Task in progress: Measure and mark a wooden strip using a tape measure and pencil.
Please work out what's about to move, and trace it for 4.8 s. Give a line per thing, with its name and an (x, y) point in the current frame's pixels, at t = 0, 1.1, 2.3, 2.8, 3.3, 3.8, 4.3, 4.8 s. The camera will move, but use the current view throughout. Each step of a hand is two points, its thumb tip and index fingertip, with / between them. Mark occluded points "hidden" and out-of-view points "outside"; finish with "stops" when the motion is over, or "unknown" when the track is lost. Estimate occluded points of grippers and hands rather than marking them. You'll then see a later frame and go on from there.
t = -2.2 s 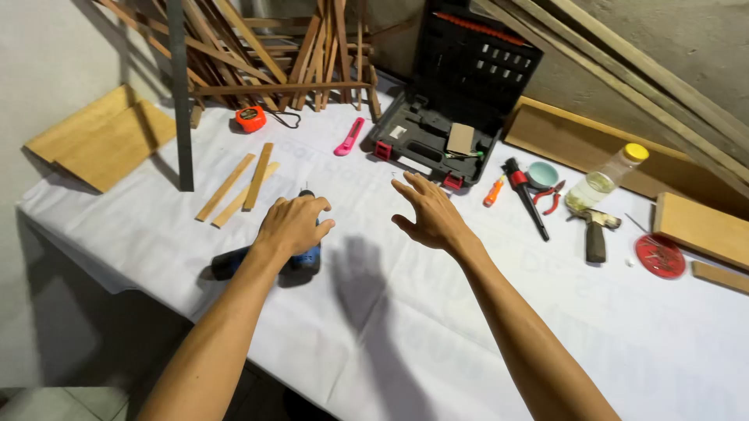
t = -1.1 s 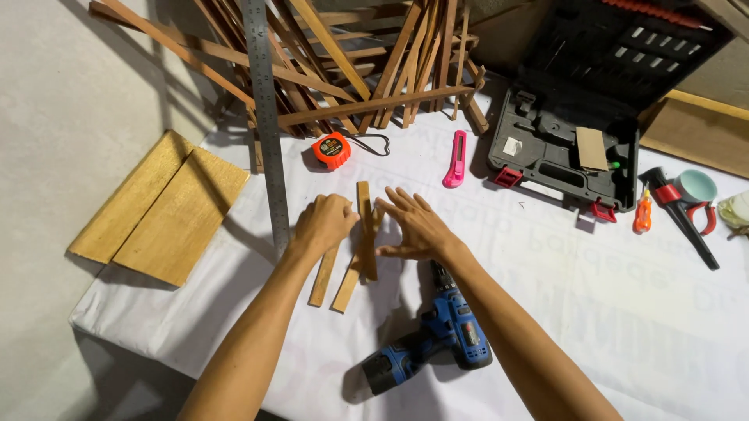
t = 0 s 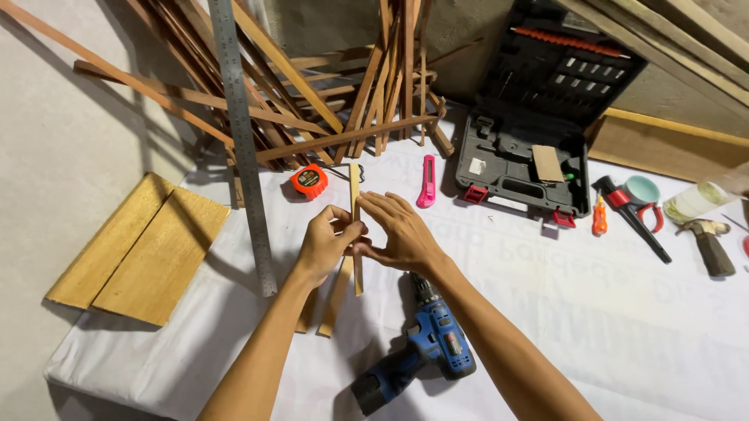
short dark brown wooden strip: (357, 228) (609, 279) (661, 306) (654, 302) (658, 304) (659, 302) (645, 307) (645, 307)
left hand: (360, 224)/(354, 223) (605, 294)/(627, 275) (632, 301)/(635, 298) (625, 298)/(629, 298) (619, 294)/(623, 298) (630, 301)/(629, 299) (620, 304)/(598, 305) (492, 330)/(477, 332)
right hand: (354, 250)/(361, 196) (645, 303)/(669, 307) (690, 317)/(697, 316) (686, 315)/(688, 315) (694, 320)/(696, 315) (692, 326)/(692, 317) (670, 313)/(671, 301) (545, 312)/(537, 296)

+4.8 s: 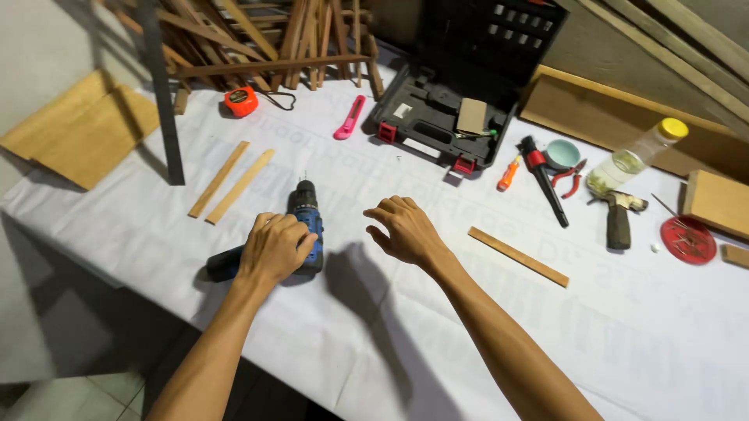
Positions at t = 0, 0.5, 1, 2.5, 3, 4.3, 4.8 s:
short pale wooden strip: (240, 186) (240, 186) (240, 186) (259, 152) (384, 175) (512, 276) (539, 234)
left hand: (314, 236)/(301, 237) (214, 236)/(212, 214) (196, 200)/(185, 195) (214, 150)/(211, 134) (345, 173)/(352, 151) (480, 253)/(485, 255) (507, 216)/(512, 218)
right hand: (369, 229)/(367, 216) (264, 219)/(262, 204) (236, 190)/(236, 171) (257, 155)/(259, 140) (386, 185)/(391, 170) (551, 303)/(552, 290) (583, 251)/(583, 248)

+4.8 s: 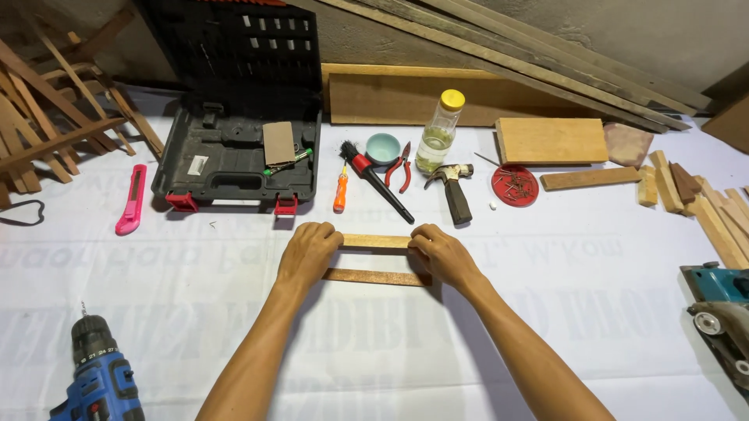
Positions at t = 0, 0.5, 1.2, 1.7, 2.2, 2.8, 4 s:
short pale wooden strip: (376, 242) (380, 240) (375, 238) (361, 237) stops
left hand: (329, 243)/(335, 244) (335, 240)/(342, 240) (352, 269)/(337, 241) (307, 272)/(300, 271) (108, 346)/(90, 366) outside outside
right hand: (414, 249)/(413, 246) (417, 248)/(415, 245) (398, 267)/(410, 247) (403, 261)/(406, 261) (241, 302)/(236, 288) (43, 401)/(31, 379) outside

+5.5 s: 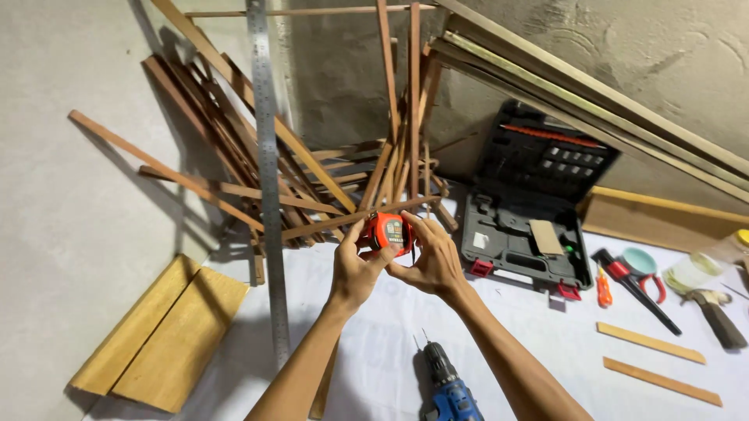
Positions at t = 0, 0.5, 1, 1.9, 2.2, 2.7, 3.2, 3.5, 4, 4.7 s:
orange tape measure: (391, 234) (506, 280) (609, 343) outside outside (668, 396) (574, 338) (570, 335) (566, 343) (562, 350)
left hand: (394, 247)/(378, 218) (523, 292)/(511, 256) (617, 329)/(631, 323) outside outside outside/(708, 403) (628, 347)/(608, 344) (618, 338)/(596, 335) (612, 343)/(595, 348) (604, 346)/(587, 347)
right hand: (392, 261)/(405, 212) (504, 303)/(532, 270) (625, 376)/(653, 351) outside outside (707, 407)/(702, 410) (723, 374)/(720, 378) (708, 369)/(708, 374) (706, 374)/(709, 381) (698, 378)/(704, 382)

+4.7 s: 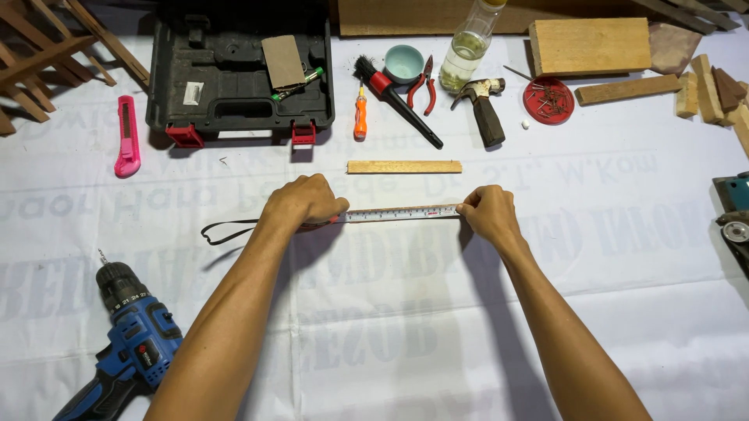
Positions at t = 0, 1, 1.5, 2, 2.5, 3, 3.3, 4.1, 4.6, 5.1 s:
orange tape measure: (324, 215) (317, 196) (353, 197) (405, 208) (290, 224) (226, 164) (223, 155) (213, 143) stops
left hand: (336, 210)/(321, 216) (330, 206)/(326, 207) (377, 223)/(363, 197) (433, 239)/(416, 210) (293, 265)/(267, 217) (205, 191)/(174, 142) (204, 174)/(176, 139) (213, 177)/(185, 141) (354, 187)/(330, 194) (501, 160)/(476, 158)
right hand: (459, 208)/(466, 210) (475, 195)/(476, 198) (474, 200)/(474, 202) (443, 216)/(430, 206) (284, 229)/(287, 201) (215, 170)/(212, 132) (216, 155)/(219, 127) (251, 168)/(236, 142) (441, 184)/(441, 178) (584, 123)/(583, 112)

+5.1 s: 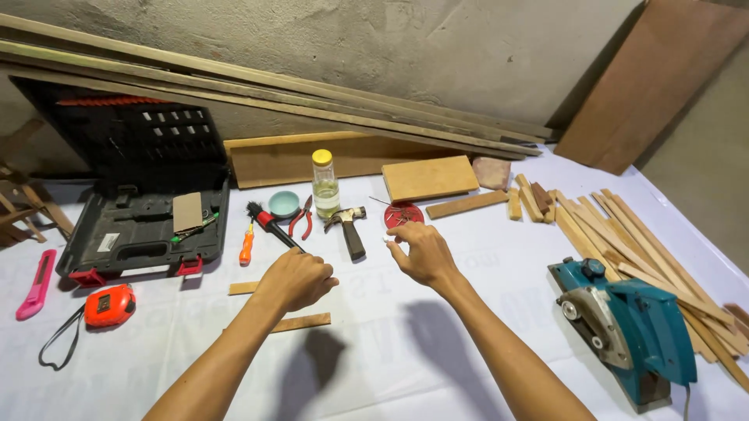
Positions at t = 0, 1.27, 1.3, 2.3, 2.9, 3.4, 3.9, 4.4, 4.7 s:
long thin grey-brown wooden slat: hidden (317, 62) (317, 62) (328, 62) (397, 87) (426, 151) (387, 230) (275, 293) (249, 302)
left hand: (336, 282)/(317, 284) (274, 54)/(274, 52) (274, 54)/(274, 53) (285, 51)/(284, 45) (356, 83)/(357, 69) (369, 159)/(341, 149) (317, 251)/(280, 245) (197, 314)/(178, 305) (173, 326)/(161, 317)
right hand: (390, 244)/(391, 236) (352, 74)/(354, 63) (352, 74)/(354, 62) (364, 70)/(367, 60) (444, 98)/(448, 87) (508, 159)/(507, 148) (465, 225)/(476, 218) (359, 290)/(367, 281) (325, 297)/(333, 286)

